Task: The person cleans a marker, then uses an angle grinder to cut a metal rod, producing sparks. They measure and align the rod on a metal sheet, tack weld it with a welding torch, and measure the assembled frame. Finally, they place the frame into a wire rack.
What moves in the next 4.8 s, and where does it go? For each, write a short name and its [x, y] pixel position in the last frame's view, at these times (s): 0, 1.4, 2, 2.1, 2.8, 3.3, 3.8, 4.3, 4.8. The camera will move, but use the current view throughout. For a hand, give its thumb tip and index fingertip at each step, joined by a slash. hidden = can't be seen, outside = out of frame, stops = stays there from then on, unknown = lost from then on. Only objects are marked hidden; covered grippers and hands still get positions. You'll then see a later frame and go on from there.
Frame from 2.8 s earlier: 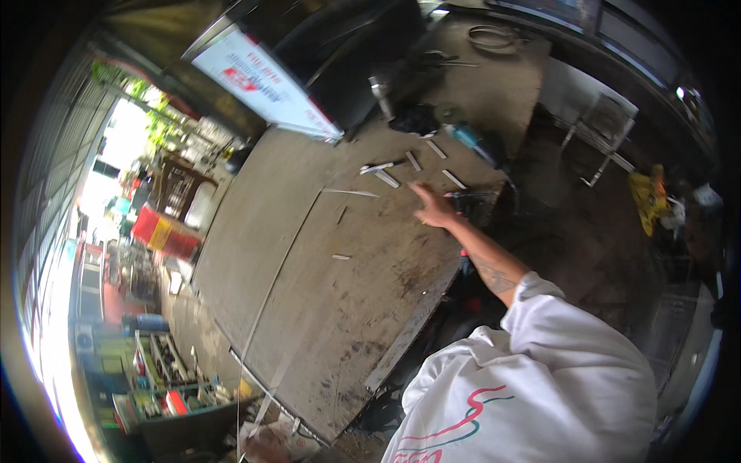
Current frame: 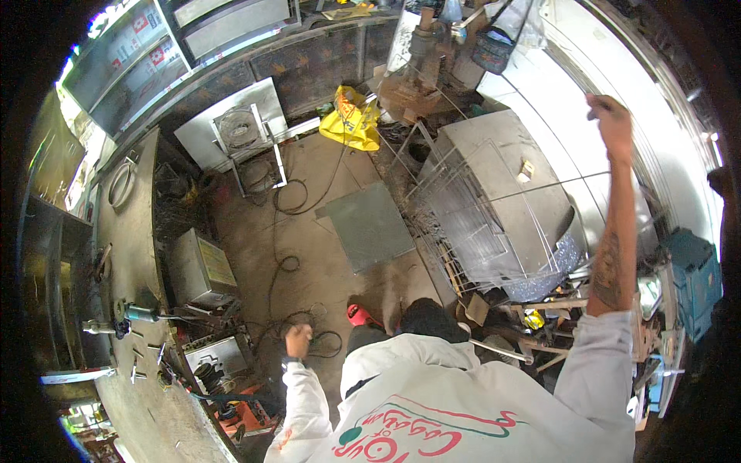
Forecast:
rectangular metal rod frame: [527, 162] [411, 116] [412, 115] [410, 114] [411, 119] [415, 117] [413, 117] [419, 113] [425, 112]
left hand: [305, 330]/[307, 333] [397, 343]/[399, 344] [390, 328]/[391, 330] stops
right hand: [587, 96]/[586, 102] [445, 117]/[445, 122] [437, 117]/[437, 123] [438, 117]/[438, 122] [441, 128]/[442, 134] [445, 126]/[446, 131] [441, 122]/[441, 127] [450, 123]/[451, 125] [456, 120]/[457, 116]

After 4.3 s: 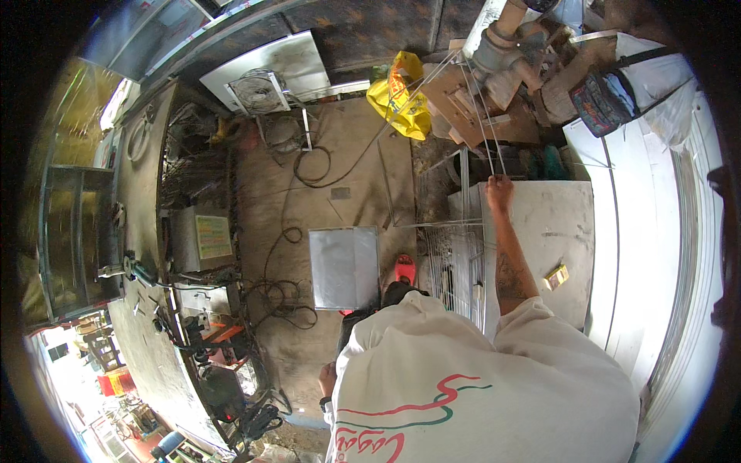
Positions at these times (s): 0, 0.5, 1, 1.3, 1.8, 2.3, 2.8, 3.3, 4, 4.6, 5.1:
rectangular metal rod frame: [457, 145] [464, 149] [448, 147] [426, 147] [393, 154] [379, 149] [391, 174] [394, 173] [397, 168] stops
rectangular metal rod frame: [463, 141] [464, 149] [447, 148] [424, 149] [391, 155] [378, 142] [391, 173] [394, 171] [397, 165] stops
left hand: [333, 362]/[335, 362] [332, 364]/[333, 363] [333, 366]/[336, 365] [337, 363]/[340, 362] [336, 317]/[336, 316] [342, 88]/[333, 75] [342, 57]/[342, 45] [349, 48]/[347, 43] stops
right hand: [491, 176]/[493, 176] [500, 177]/[505, 171] [481, 155]/[480, 158] [439, 158]/[436, 162] [398, 174]/[396, 181] [390, 187]/[387, 194] [405, 215]/[399, 204] [419, 261]/[417, 250] [426, 254]/[424, 253] [428, 253]/[424, 245] [426, 256]/[422, 242]

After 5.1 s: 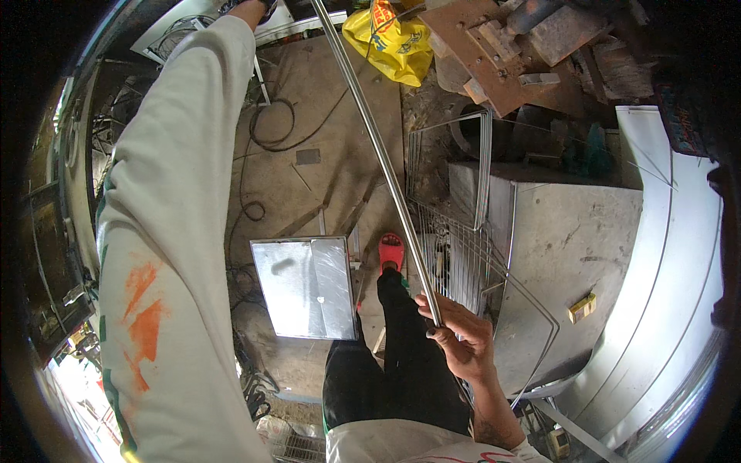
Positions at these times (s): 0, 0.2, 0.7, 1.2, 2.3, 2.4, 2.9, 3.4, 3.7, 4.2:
rectangular metal rod frame: [384, 162] [386, 164] [383, 163] [380, 138] [380, 107] [379, 107] [391, 132] [404, 151] [408, 150] [422, 147]
rectangular metal rod frame: [384, 162] [387, 165] [384, 165] [383, 142] [378, 117] [378, 117] [386, 139] [403, 156] [413, 153] [432, 149]
right hand: [425, 333]/[422, 308] [432, 326]/[428, 298] [428, 323]/[423, 293] [442, 321]/[437, 283] [448, 320]/[438, 299] [450, 319]/[442, 292] [441, 319]/[434, 305] [445, 322]/[443, 303] [451, 315]/[447, 299] [454, 314]/[447, 300]

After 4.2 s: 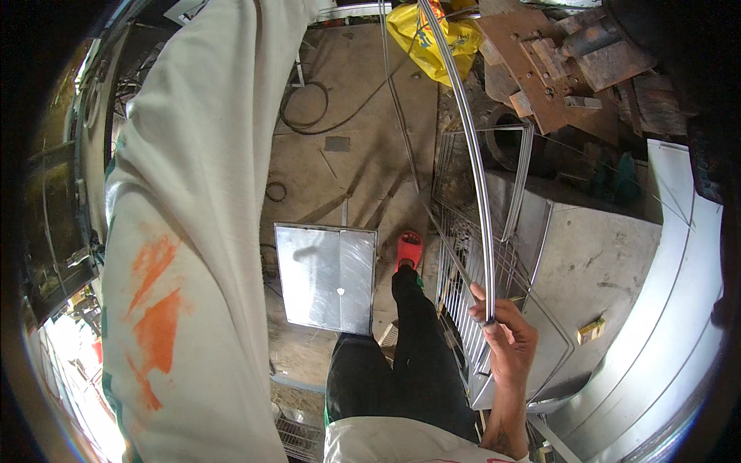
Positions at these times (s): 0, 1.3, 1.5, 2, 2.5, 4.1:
rectangular metal rod frame: [472, 156] [503, 112] [509, 103] [502, 355] [510, 323] [483, 448]
rectangular metal rod frame: [472, 156] [514, 113] [511, 103] [509, 179] stops
left hand: outside [380, 202]/[380, 198] [372, 266]/[373, 262] [275, 322]/[280, 317] [249, 350]/[245, 345] [306, 362]/[306, 359]
right hand: [484, 327]/[478, 312] [545, 289]/[531, 283] [553, 258]/[541, 253] [510, 332]/[507, 317] [489, 385]/[515, 384] outside/[474, 461]

